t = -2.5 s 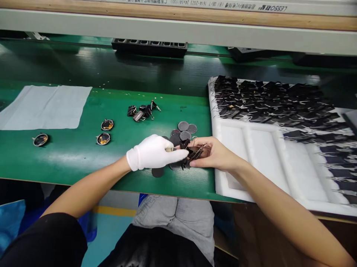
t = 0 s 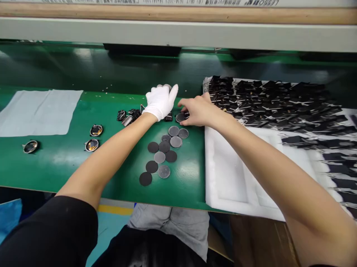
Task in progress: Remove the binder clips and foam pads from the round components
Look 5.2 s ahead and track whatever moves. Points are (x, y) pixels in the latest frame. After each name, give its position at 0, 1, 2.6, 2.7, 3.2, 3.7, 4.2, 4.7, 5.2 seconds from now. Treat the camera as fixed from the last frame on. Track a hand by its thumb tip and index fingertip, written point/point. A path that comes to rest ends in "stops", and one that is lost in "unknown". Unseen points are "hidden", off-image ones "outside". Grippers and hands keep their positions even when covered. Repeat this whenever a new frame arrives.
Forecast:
round watch-like component with foam pad: (181, 117) (176, 115) (324, 146) (315, 144) (313, 145) (312, 145) (315, 151) hidden hidden
round watch-like component: (92, 145) (92, 145) (92, 145) (92, 145) (92, 145) (92, 145) (92, 145) (92, 145) (99, 156)
black binder clip: (187, 115) (182, 114) (336, 151) (325, 148) (325, 150) (322, 149) (333, 158) hidden hidden
black binder clip: (168, 117) (170, 117) (300, 142) (294, 140) (292, 141) (292, 140) (295, 147) hidden hidden
right hand: (182, 123)/(179, 110) (172, 123)/(172, 109) (315, 149)/(309, 142) (309, 148)/(303, 141) (305, 149)/(299, 144) (303, 150)/(298, 145) (311, 150)/(307, 146) (171, 144)/(169, 127) (170, 139)/(173, 134)

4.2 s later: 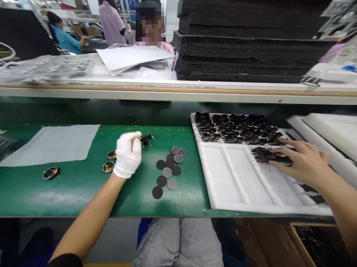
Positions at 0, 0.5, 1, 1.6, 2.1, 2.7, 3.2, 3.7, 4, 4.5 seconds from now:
round watch-like component: (108, 168) (108, 168) (117, 174) (169, 144) (166, 147) (178, 153) (182, 148) (183, 150) (181, 150) (178, 158)
round dark foam pad: hidden hidden (179, 153) (179, 143) (177, 151) (178, 151) (181, 147) (181, 148) (179, 149) (177, 158)
black binder clip: hidden hidden hidden hidden hidden hidden hidden (139, 166) (139, 166) (172, 150)
left hand: (137, 140)/(140, 135) (105, 155)/(96, 149) (124, 174)/(122, 164) (168, 138)/(167, 135) (164, 142)/(164, 138) (176, 153)/(177, 144) (148, 136)/(140, 137) (141, 137)/(132, 149) (147, 157)/(134, 160) (167, 149)/(167, 157)
right hand: (268, 155)/(267, 153) (175, 161)/(172, 147) (175, 155)/(176, 152) (182, 145)/(179, 140) (180, 150)/(175, 148) (178, 154)/(178, 148) (182, 146)/(181, 150) (182, 147)/(180, 151) (181, 148)/(179, 151) (177, 156)/(172, 159)

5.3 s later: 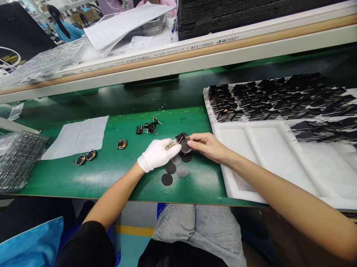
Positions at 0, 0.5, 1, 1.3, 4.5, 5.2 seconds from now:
round watch-like component: (186, 146) (190, 132) (191, 137) (191, 137) (186, 138) (189, 141)
round dark foam pad: (186, 146) (190, 131) (191, 136) (191, 136) (186, 137) (189, 140)
black binder clip: (139, 130) (139, 130) (139, 130) (139, 130) (139, 130) (137, 122)
left hand: (179, 146)/(168, 152) (181, 144)/(174, 155) (183, 146)/(176, 158) (182, 145)/(179, 156) (120, 100)/(124, 103) (130, 117)/(133, 113)
right hand: (186, 143)/(184, 147) (192, 129)/(189, 134) (191, 135)/(190, 140) (190, 134)/(187, 138) (186, 136)/(186, 140) (187, 139)/(186, 143)

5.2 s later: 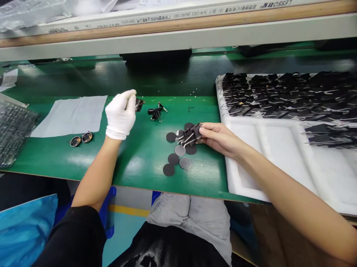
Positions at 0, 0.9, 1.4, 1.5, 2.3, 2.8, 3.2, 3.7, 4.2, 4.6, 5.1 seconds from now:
round watch-like component: (197, 132) (191, 137) (192, 139) (192, 139) (199, 129) (203, 146) (203, 147) (195, 142) (190, 139) (335, 132) (350, 145)
round dark foam pad: (197, 131) (191, 137) (192, 139) (192, 139) (199, 129) (203, 145) (204, 147) (195, 142) (191, 139) (335, 132) (350, 145)
black binder clip: (191, 134) (187, 139) (197, 148) (198, 148) (209, 131) (215, 140) (213, 143) (207, 141) (202, 139) outside outside
black binder clip: (139, 105) (181, 133) (182, 131) (184, 133) (181, 133) (193, 149) (195, 152) (187, 144) (185, 141) (308, 135) (324, 144)
left hand: (131, 97)/(135, 94) (183, 133)/(173, 143) (184, 137)/(177, 131) (183, 138)/(178, 128) (179, 138)/(165, 147) (187, 155)/(174, 164) (188, 158)/(175, 167) (185, 138)/(177, 154) (180, 145)/(178, 138) (167, 131)/(175, 119) (173, 136)/(180, 127)
right hand: (196, 130)/(193, 134) (191, 136)/(186, 137) (190, 139)/(188, 140) (188, 143)/(187, 142) (193, 135)/(197, 133) (203, 150)/(198, 144) (202, 154)/(199, 148) (200, 141)/(192, 142) (193, 143)/(187, 137) (328, 140)/(326, 134) (339, 148)/(334, 144)

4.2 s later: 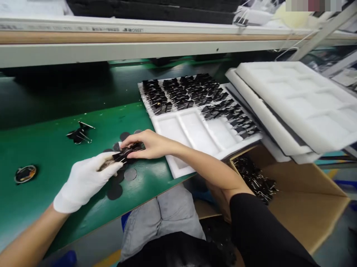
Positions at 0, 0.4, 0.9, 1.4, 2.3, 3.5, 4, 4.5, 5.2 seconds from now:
round watch-like component: (127, 152) (204, 114) (221, 117) hidden hidden hidden hidden hidden hidden
round watch-like component: (26, 174) (26, 174) (26, 174) (41, 170) (66, 164) (118, 145) (111, 164) (110, 162) (123, 152)
round dark foam pad: (127, 151) (204, 114) (221, 117) hidden hidden hidden hidden hidden hidden
round dark foam pad: (138, 133) (138, 133) (138, 133) (138, 133) (130, 135) (124, 143) (120, 161) (121, 159) (133, 149)
black binder clip: (136, 148) (214, 112) (228, 117) hidden hidden hidden hidden hidden hidden
black binder clip: (119, 156) (193, 121) (212, 120) hidden hidden hidden hidden hidden hidden
black binder clip: hidden hidden hidden hidden hidden (74, 142) (109, 151) (112, 150) (125, 159)
left hand: (119, 162)/(118, 155) (98, 154)/(104, 137) (107, 156)/(114, 144) outside/(19, 147) (76, 166)/(70, 159) (86, 141)/(71, 140) (105, 156)/(100, 162) (115, 158)/(104, 170) (123, 169)/(107, 181)
right hand: (128, 156)/(120, 152) (204, 120)/(202, 117) (219, 120)/(217, 119) (144, 147)/(138, 141) (121, 142)/(121, 136) (121, 142)/(120, 139) (117, 165)/(114, 158) (116, 166)/(114, 159) (130, 155)/(123, 146)

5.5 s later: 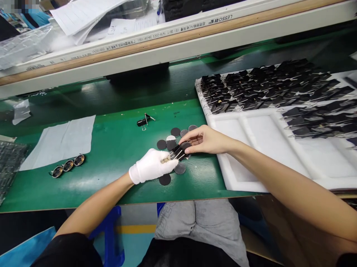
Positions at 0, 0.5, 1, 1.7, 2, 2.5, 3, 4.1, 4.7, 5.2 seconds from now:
round watch-like component: (185, 148) (185, 137) (177, 155) (177, 151) (186, 135) (181, 139) (172, 140) (340, 133) (337, 135) hidden
round dark foam pad: (185, 148) (185, 137) (177, 155) (177, 151) (186, 135) (181, 139) (172, 140) (340, 133) (337, 135) hidden
black binder clip: (179, 153) (189, 128) (186, 150) (186, 147) (192, 128) (188, 134) (180, 138) outside outside hidden
black binder clip: (142, 122) (142, 124) (172, 138) (171, 144) (172, 144) (174, 144) (165, 141) (320, 135) (316, 137) hidden
left hand: (177, 162)/(162, 167) (142, 122)/(139, 119) (163, 138)/(163, 140) (170, 152)/(159, 157) (169, 151)/(161, 158) (174, 155)/(167, 162) (162, 137)/(167, 137) (162, 139)/(163, 127) (163, 138)/(163, 127) (168, 142)/(164, 128)
right hand: (185, 153)/(178, 146) (184, 137)/(182, 129) (181, 162)/(175, 152) (179, 159)/(176, 152) (183, 136)/(186, 126) (180, 145)/(187, 132) (180, 159)/(171, 126) (330, 136)/(327, 133) (326, 140)/(324, 135) outside

